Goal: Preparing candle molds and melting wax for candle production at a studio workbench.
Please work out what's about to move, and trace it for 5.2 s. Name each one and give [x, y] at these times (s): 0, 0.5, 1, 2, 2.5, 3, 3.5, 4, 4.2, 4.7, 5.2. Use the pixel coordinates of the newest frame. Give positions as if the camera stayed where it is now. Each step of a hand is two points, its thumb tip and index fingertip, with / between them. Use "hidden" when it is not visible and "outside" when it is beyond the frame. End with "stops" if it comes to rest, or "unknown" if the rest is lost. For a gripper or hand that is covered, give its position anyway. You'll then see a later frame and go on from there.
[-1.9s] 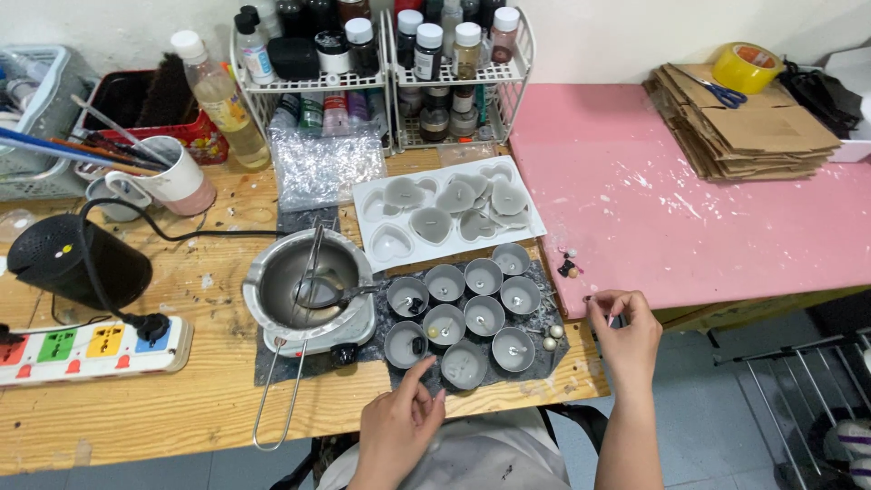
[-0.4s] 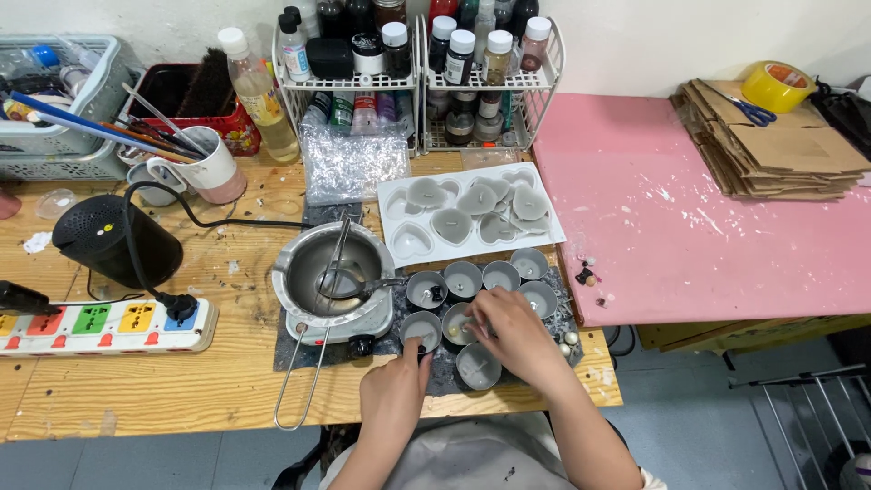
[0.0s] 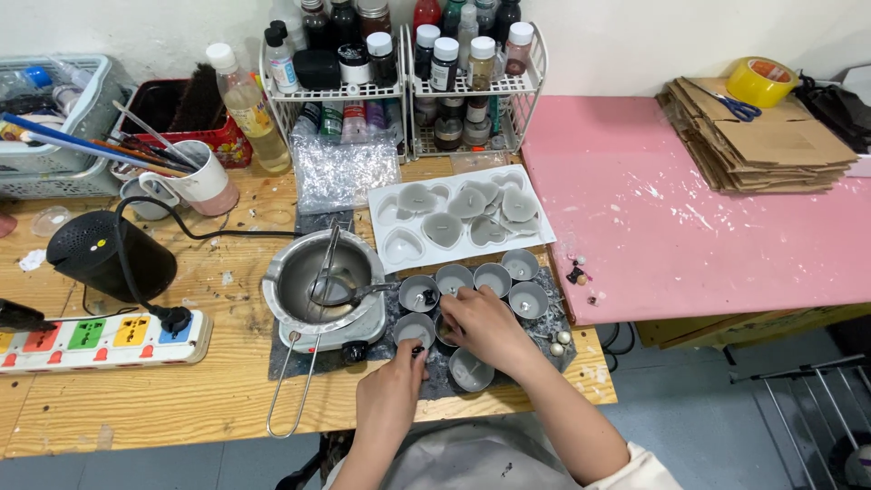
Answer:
round gray candle tin: [418, 294] [418, 294] [418, 294] [418, 294] [418, 294] [418, 294] [418, 294] [418, 294] [418, 294] [425, 288] [487, 318]
black square charm: [416, 351] [412, 354] hidden hidden [608, 290] [587, 287] stops
black bow charm: [427, 297] [427, 297] [427, 297] [427, 297] [427, 297] [427, 297] [427, 297] [427, 297] [427, 297] [426, 288] [453, 295]
left hand: [426, 358]/[417, 348] [426, 354]/[422, 351] [424, 345]/[424, 347] [474, 350]/[484, 343] [465, 359]/[471, 339] [443, 357]/[446, 342] [437, 360]/[438, 344] [441, 371]/[441, 352] [441, 379]/[441, 362] [443, 377]/[406, 335] [483, 338]/[477, 289]
right hand: [447, 336]/[454, 320] [442, 336]/[451, 322] [445, 335]/[452, 316] [491, 356]/[520, 343] [621, 292]/[656, 295] [597, 277]/[621, 281] [574, 270]/[587, 269] [490, 299]/[494, 276] [433, 312]/[435, 283] [432, 320]/[446, 284] [488, 329]/[498, 296]

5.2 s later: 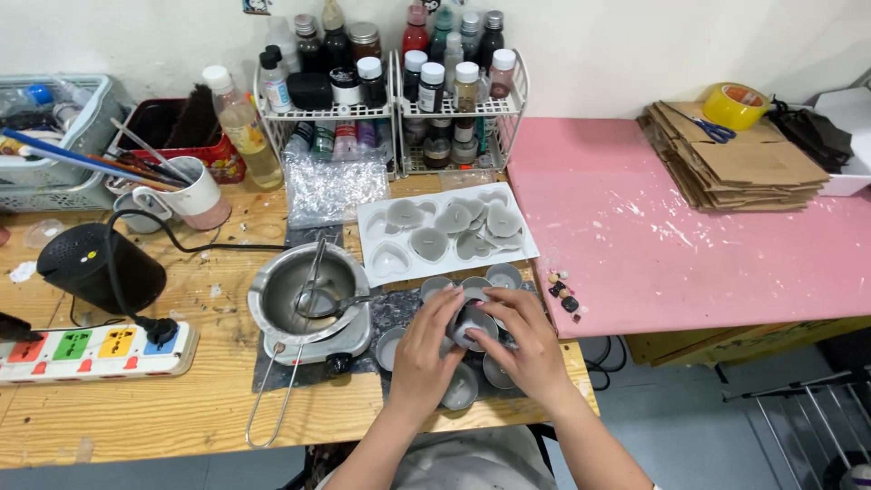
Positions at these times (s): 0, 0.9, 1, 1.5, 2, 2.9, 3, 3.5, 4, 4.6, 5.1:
gray wax heart: [404, 214] [404, 214] [404, 214] [404, 214] [404, 214] [404, 214] [404, 214] [404, 214] hidden hidden [313, 278]
round gray candle tin: [471, 327] [478, 327] [481, 325] [425, 306] [417, 306] [404, 304] stops
black bow charm: [439, 304] [483, 318] [488, 319] [581, 292] stops
left hand: [466, 346]/[460, 297] [476, 336]/[489, 301] [466, 344]/[476, 296] [441, 325]/[420, 280] [425, 311]/[415, 277] [476, 397]/[458, 330] [475, 398]/[459, 333] [344, 395]/[363, 381] [274, 387]/[324, 370] stops
right hand: [470, 337]/[479, 304] [490, 335]/[490, 321] [495, 331]/[499, 315] [585, 295]/[595, 294] [585, 295]/[591, 290] [492, 392]/[502, 341] [492, 390]/[498, 341] [489, 328]/[494, 299] [392, 231]/[381, 196] [389, 207]/[384, 195] [349, 261]/[333, 247]

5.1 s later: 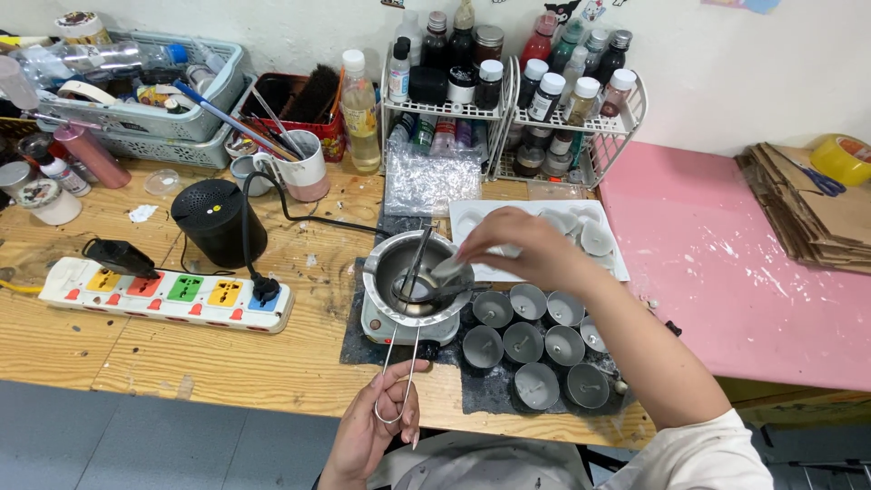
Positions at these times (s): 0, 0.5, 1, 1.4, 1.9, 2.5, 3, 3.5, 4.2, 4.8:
metal tweezers: [416, 260] [416, 260] [419, 270] [503, 229] [516, 266] [537, 266] stops
metal spoon: [430, 293] [430, 293] [430, 293] [430, 293] [430, 293] [433, 293] [428, 276] [441, 274] stops
gray wax heart: [448, 269] [416, 292] stops
left hand: [377, 371]/[425, 366] [378, 371]/[426, 366] [376, 371]/[424, 366] [378, 370]/[425, 365] [387, 371]/[431, 365] [401, 372]/[443, 364] [403, 373]/[442, 365] [406, 374]/[443, 364] [381, 374]/[415, 358] [539, 433]/[515, 369]
right hand: [476, 258]/[466, 243] [466, 252]/[463, 232] [433, 259]/[418, 252] [521, 233]/[516, 212] [503, 261]/[513, 241] [450, 284]/[441, 281] [467, 297]/[451, 280] [475, 299]/[463, 276] [666, 367]/[674, 349] [565, 407]/[595, 362]

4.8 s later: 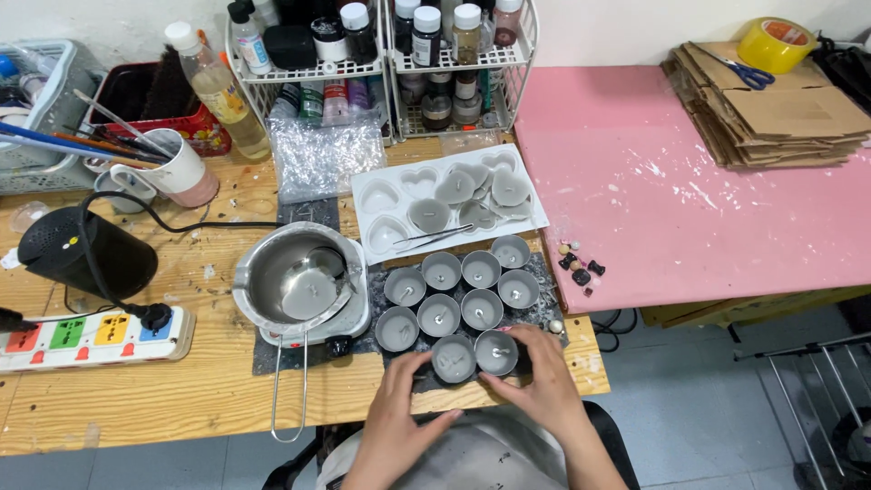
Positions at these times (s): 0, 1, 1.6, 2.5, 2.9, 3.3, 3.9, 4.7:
metal tweezers: [435, 235] [435, 235] [435, 235] [559, 204] [540, 199] stops
gray wax heart: [509, 188] [509, 188] [509, 188] [509, 188] [513, 192] [503, 204] [477, 237] [467, 231]
round gray candle tin: [453, 359] [434, 360] stops
left hand: [458, 413]/[426, 353] [450, 389]/[410, 346] [493, 307]/[478, 283] [474, 285]/[455, 250] [473, 287]/[456, 253] [473, 267]/[449, 231] [469, 248]/[464, 243] [458, 243]/[455, 239]
right hand: [486, 378]/[508, 328] [484, 381]/[507, 344] [462, 248]/[449, 218] [575, 233]/[587, 218] [503, 227]/[518, 185] [506, 222]/[515, 202] [504, 233]/[512, 210] [514, 213]/[524, 199]

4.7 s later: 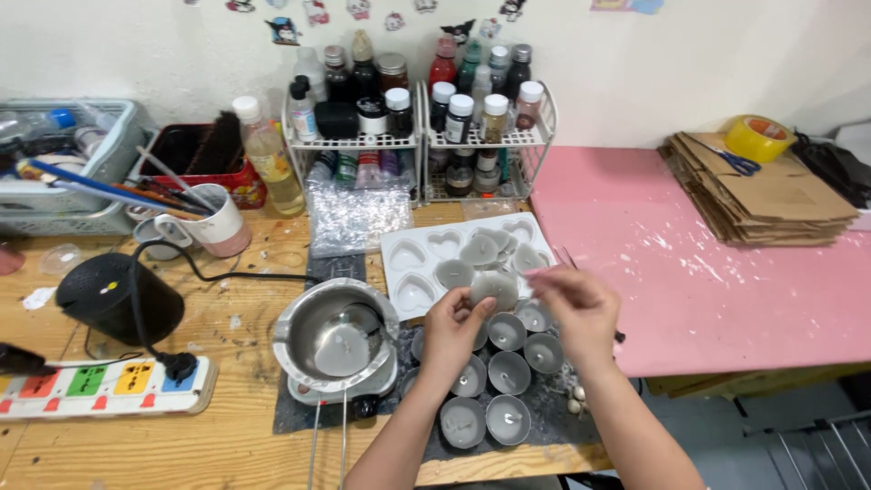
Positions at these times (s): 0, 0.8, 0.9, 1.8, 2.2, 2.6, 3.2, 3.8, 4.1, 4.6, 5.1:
gray wax heart: [494, 290] [494, 285] [493, 286] [511, 298] [519, 303] [511, 318] [506, 325] [515, 352] [514, 349] [514, 344] [518, 333]
left hand: [491, 302]/[486, 297] [485, 291]/[490, 290] [485, 291]/[489, 288] [491, 315]/[492, 300] [493, 320]/[505, 303] [502, 305]/[500, 324] [496, 314]/[496, 332] [514, 329]/[507, 353] [512, 326]/[505, 347] [515, 324]/[502, 345] [519, 323]/[511, 343]
right hand: [547, 276]/[557, 264] [529, 270]/[547, 261] [525, 284]/[537, 295] [434, 281]/[420, 257] [526, 289]/[512, 297] [523, 298]/[503, 309] [517, 301]/[502, 301] [526, 321]/[535, 335] [530, 317]/[540, 335] [525, 325]/[539, 331] [529, 307]/[535, 314]

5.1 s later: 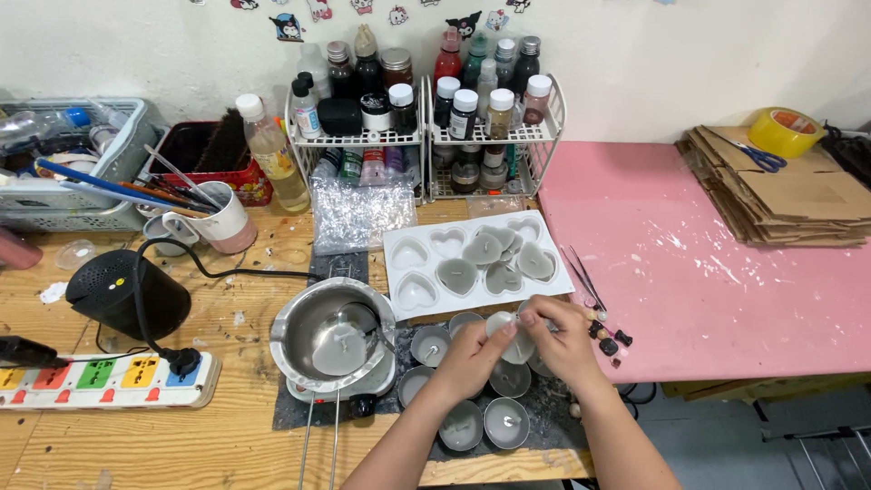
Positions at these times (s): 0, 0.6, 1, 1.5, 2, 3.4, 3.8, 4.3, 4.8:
gray wax heart: [512, 339] [498, 343] [505, 339] [512, 342] [506, 332] [495, 325] [497, 329] [490, 326] [537, 299]
left hand: [512, 329]/[506, 348] [491, 319]/[505, 330] [498, 324]/[505, 346] [507, 327]/[504, 348] [500, 327]/[476, 334] [488, 326]/[468, 319] [488, 330]/[468, 339] [472, 310]/[471, 332] [497, 315]/[508, 316]
right hand: [522, 313]/[529, 319] [501, 327]/[503, 329] [497, 339]/[521, 341] [505, 348]/[525, 339] [505, 328]/[510, 350] [504, 333]/[501, 350] [496, 350]/[500, 348] [515, 338]/[507, 321] [533, 312]/[543, 298]

